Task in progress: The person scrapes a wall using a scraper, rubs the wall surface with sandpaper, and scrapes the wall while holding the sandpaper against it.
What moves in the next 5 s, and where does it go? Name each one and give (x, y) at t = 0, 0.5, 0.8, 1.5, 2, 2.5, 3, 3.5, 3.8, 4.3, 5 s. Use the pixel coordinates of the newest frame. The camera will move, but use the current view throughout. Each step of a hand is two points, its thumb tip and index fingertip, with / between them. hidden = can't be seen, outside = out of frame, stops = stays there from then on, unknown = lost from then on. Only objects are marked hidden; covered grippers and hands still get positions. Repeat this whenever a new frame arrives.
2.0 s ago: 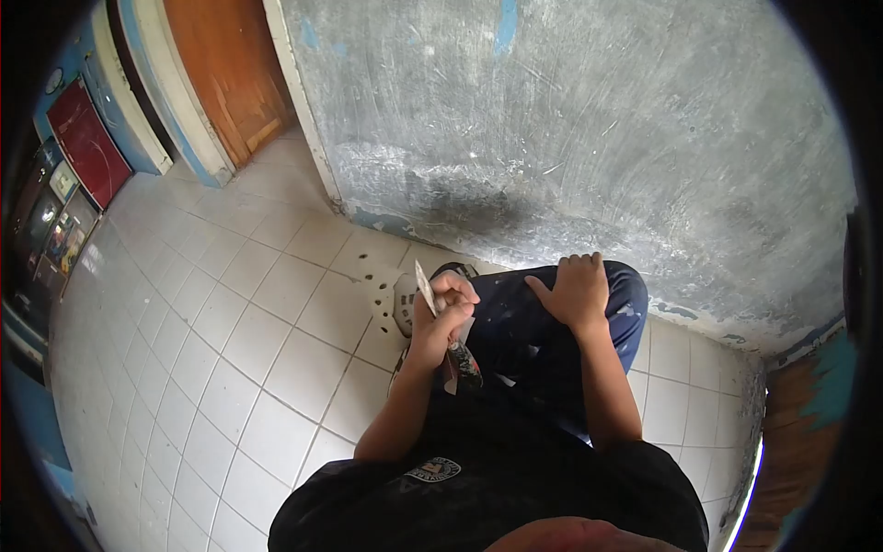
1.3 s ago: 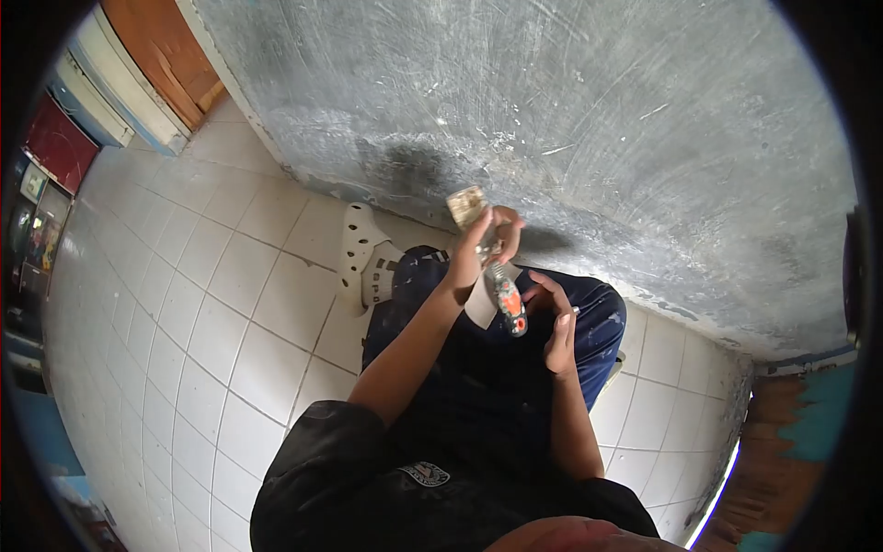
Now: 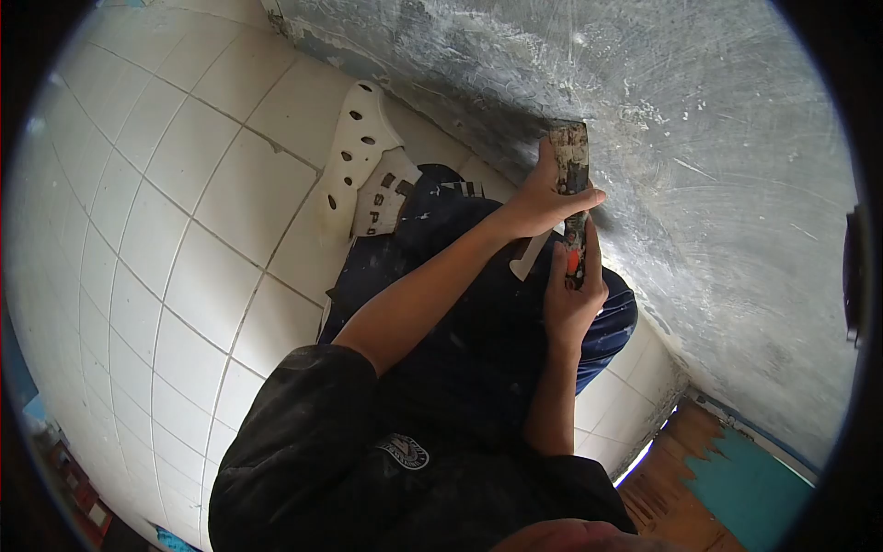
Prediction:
paint scraper with orange and black handle: (574, 207) (568, 189) (571, 199) (571, 201) (569, 194) (570, 193) (569, 200) (568, 201) (566, 190) (559, 173) (554, 166)
piece of sandpaper: (530, 254) (530, 246) (527, 252) (527, 251) (526, 245) (527, 246) (527, 249) (526, 249) (529, 245) (531, 232) (527, 228)
left hand: (600, 195)/(574, 150) (594, 182)/(567, 131) (594, 196)/(576, 148) (598, 196)/(572, 147) (592, 188)/(563, 133) (595, 191)/(568, 136) (594, 194)/(565, 143) (592, 194)/(569, 146) (592, 189)/(567, 143) (585, 168)/(562, 128) (578, 160)/(556, 114)
right hand: (559, 245)/(589, 220) (555, 236)/(585, 207) (555, 240)/(586, 214) (555, 242)/(581, 219) (555, 233)/(578, 211) (557, 233)/(579, 210) (554, 240)/(576, 217) (550, 241)/(574, 218) (551, 234)/(577, 210) (548, 217)/(572, 194) (536, 215)/(553, 192)

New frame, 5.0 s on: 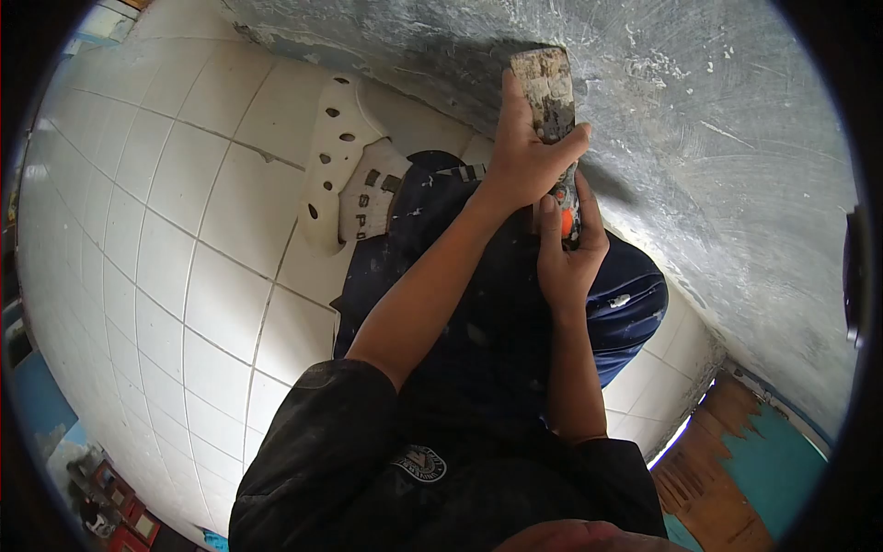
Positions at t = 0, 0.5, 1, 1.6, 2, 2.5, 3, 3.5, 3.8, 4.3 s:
paint scraper with orange and black handle: (557, 141) (557, 138) (551, 142) (551, 141) (550, 142) (548, 137) (549, 131) (543, 135) (534, 138) (514, 147)
left hand: (585, 130)/(551, 78) (584, 129)/(547, 73) (579, 130)/(544, 80) (574, 132)/(544, 74) (573, 136)/(546, 77) (574, 127)/(537, 71) (573, 120)/(539, 66) (570, 125)/(522, 60) (551, 118)/(531, 86) (522, 87)/(516, 89)
right hand: (542, 201)/(561, 171) (544, 196)/(566, 168) (543, 197)/(569, 167) (537, 197)/(563, 166) (537, 196)/(561, 165) (536, 191)/(563, 162) (533, 189)/(560, 157) (529, 193)/(553, 167) (532, 200)/(556, 170) (510, 219)/(545, 177)

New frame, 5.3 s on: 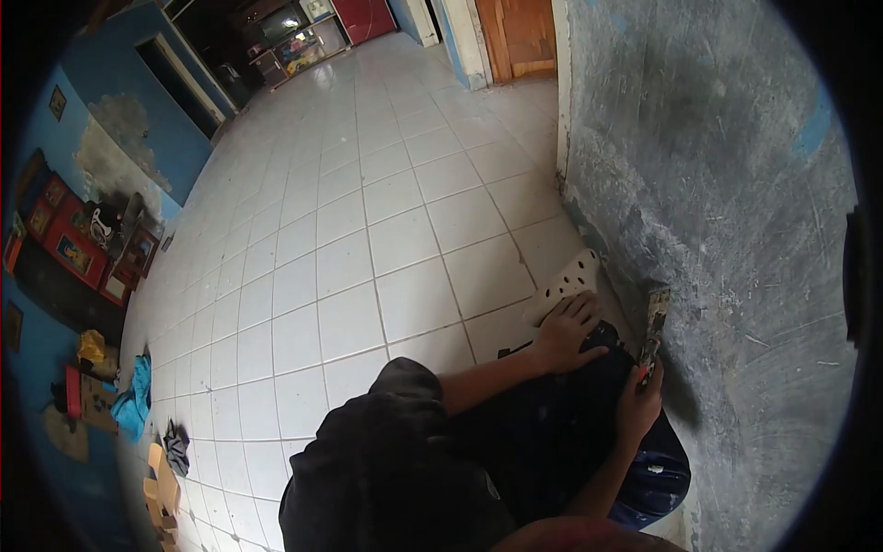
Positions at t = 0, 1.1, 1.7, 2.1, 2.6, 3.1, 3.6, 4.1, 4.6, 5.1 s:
paint scraper with orange and black handle: (651, 339) (650, 343) (654, 342) (654, 342) (655, 340) (664, 340) (693, 360) (764, 395) (770, 405) (773, 404)
left hand: (605, 351)/(602, 311) (575, 376)/(585, 332) (562, 332)/(564, 320) (566, 325)/(566, 318) (569, 332)/(569, 328) (669, 337)/(666, 348) (649, 295)/(634, 316) (655, 335)/(655, 328) (769, 367)/(795, 389) (779, 365)/(796, 385)
right hand: (638, 369)/(656, 356) (637, 372)/(655, 361) (639, 372)/(658, 360) (639, 372)/(659, 360) (638, 375)/(656, 363) (647, 377)/(670, 366) (669, 395)/(682, 385) (732, 436)/(743, 409) (737, 440)/(761, 421) (745, 429)/(767, 416)

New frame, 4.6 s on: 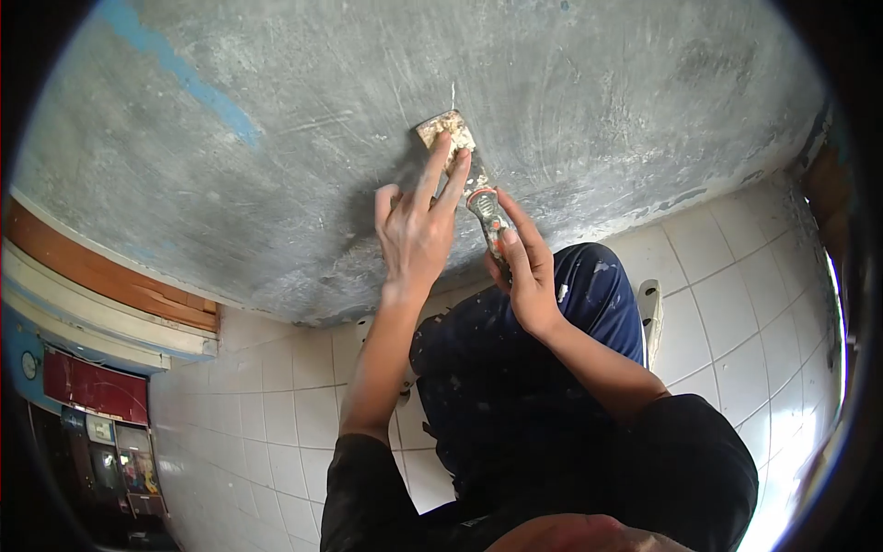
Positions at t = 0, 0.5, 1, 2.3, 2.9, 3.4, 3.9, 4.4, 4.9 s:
paint scraper with orange and black handle: (477, 188) (476, 184) (477, 193) (477, 161) (518, 272) (612, 195) outside outside outside
left hand: (440, 191)/(464, 154) (438, 178)/(461, 152) (447, 183)/(467, 158) (463, 165)/(461, 128) (500, 278)/(494, 263) (505, 279)/(501, 279) stops
right hand: (506, 232)/(497, 195) (491, 228)/(492, 187) (495, 231)/(494, 196) (497, 198)/(492, 170) (528, 281)/(523, 269) (698, 141)/(674, 150) unknown

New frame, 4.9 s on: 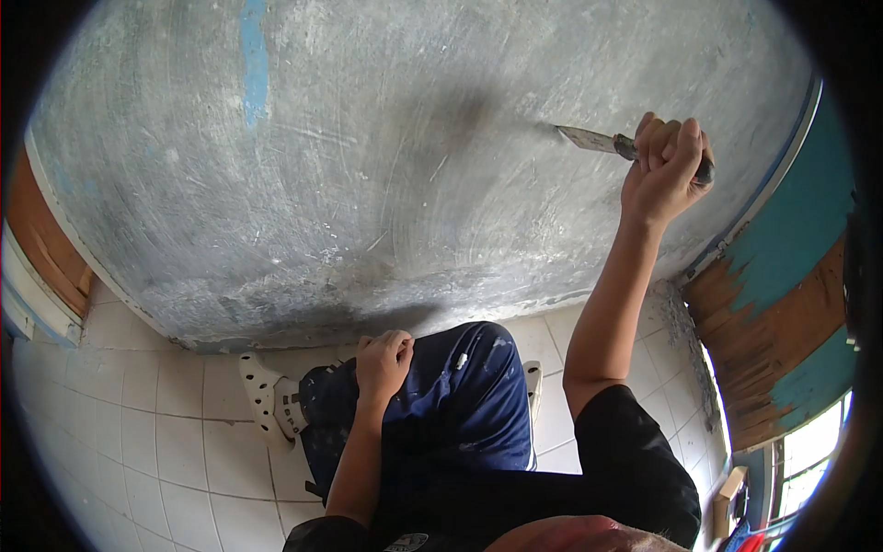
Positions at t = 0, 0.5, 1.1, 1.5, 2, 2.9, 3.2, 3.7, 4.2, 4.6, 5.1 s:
paint scraper with orange and black handle: (624, 146) (629, 152) (619, 148) (614, 151) (613, 149) (430, 353) (411, 352) (420, 325) (404, 334) (399, 337) (396, 347)
piece of sandpaper: hidden hidden hidden hidden hidden hidden hidden (339, 320) (312, 226) (154, 199) (113, 150)
left hand: (410, 342)/(407, 343) (411, 343)/(407, 344) (410, 343)/(406, 344) (410, 341)/(405, 342) (409, 342)/(406, 343) (397, 344)/(384, 337) (394, 351)/(379, 341) (353, 311)/(332, 305) (371, 244)/(326, 215) (195, 171)/(149, 183) (141, 100)/(101, 124)
right hand: (693, 119)/(672, 163) (709, 126)/(686, 173) (697, 125)/(676, 175) (682, 121)/(662, 166) (676, 122)/(655, 161) (405, 379)/(414, 378) (390, 386)/(391, 377) (401, 310)/(405, 326) (383, 327)/(394, 338) (379, 329)/(390, 339) (378, 344)/(389, 349)

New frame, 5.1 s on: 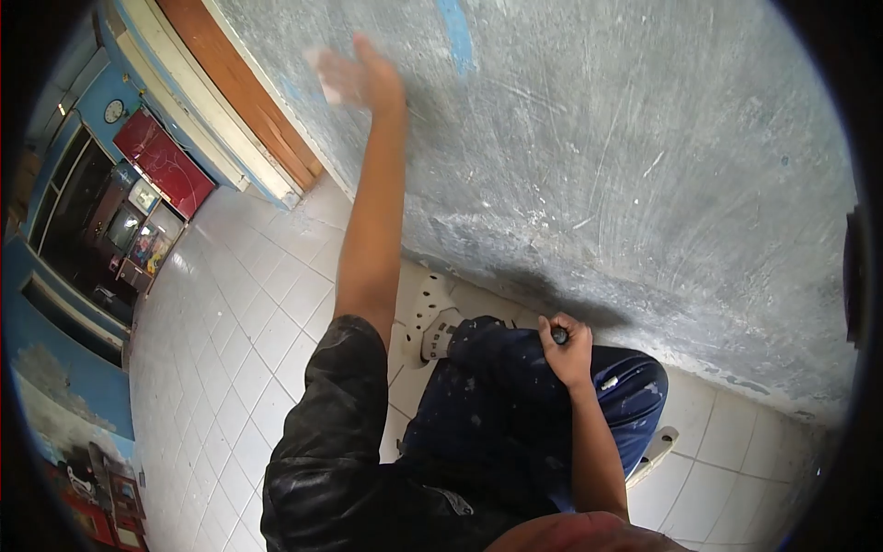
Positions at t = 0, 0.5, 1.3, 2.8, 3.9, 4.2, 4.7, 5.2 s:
paint scraper with orange and black handle: (559, 334) (553, 337) (544, 340) (540, 334) stops
piece of sandpaper: (333, 76) (270, 5) (369, 15) (487, 173) (505, 245) (504, 243) (502, 240) (498, 235)
left hand: (355, 41)/(320, 55) outside (464, 16)/(382, 1) (545, 210)/(497, 162) (542, 272)/(511, 241) (540, 274)/(512, 243) (542, 272)/(503, 234) (539, 267)/(507, 232)
right hand: (544, 322)/(552, 332) (540, 329)/(549, 337) (529, 332)/(539, 338) (530, 332)/(539, 337) (525, 337)/(536, 331) stops

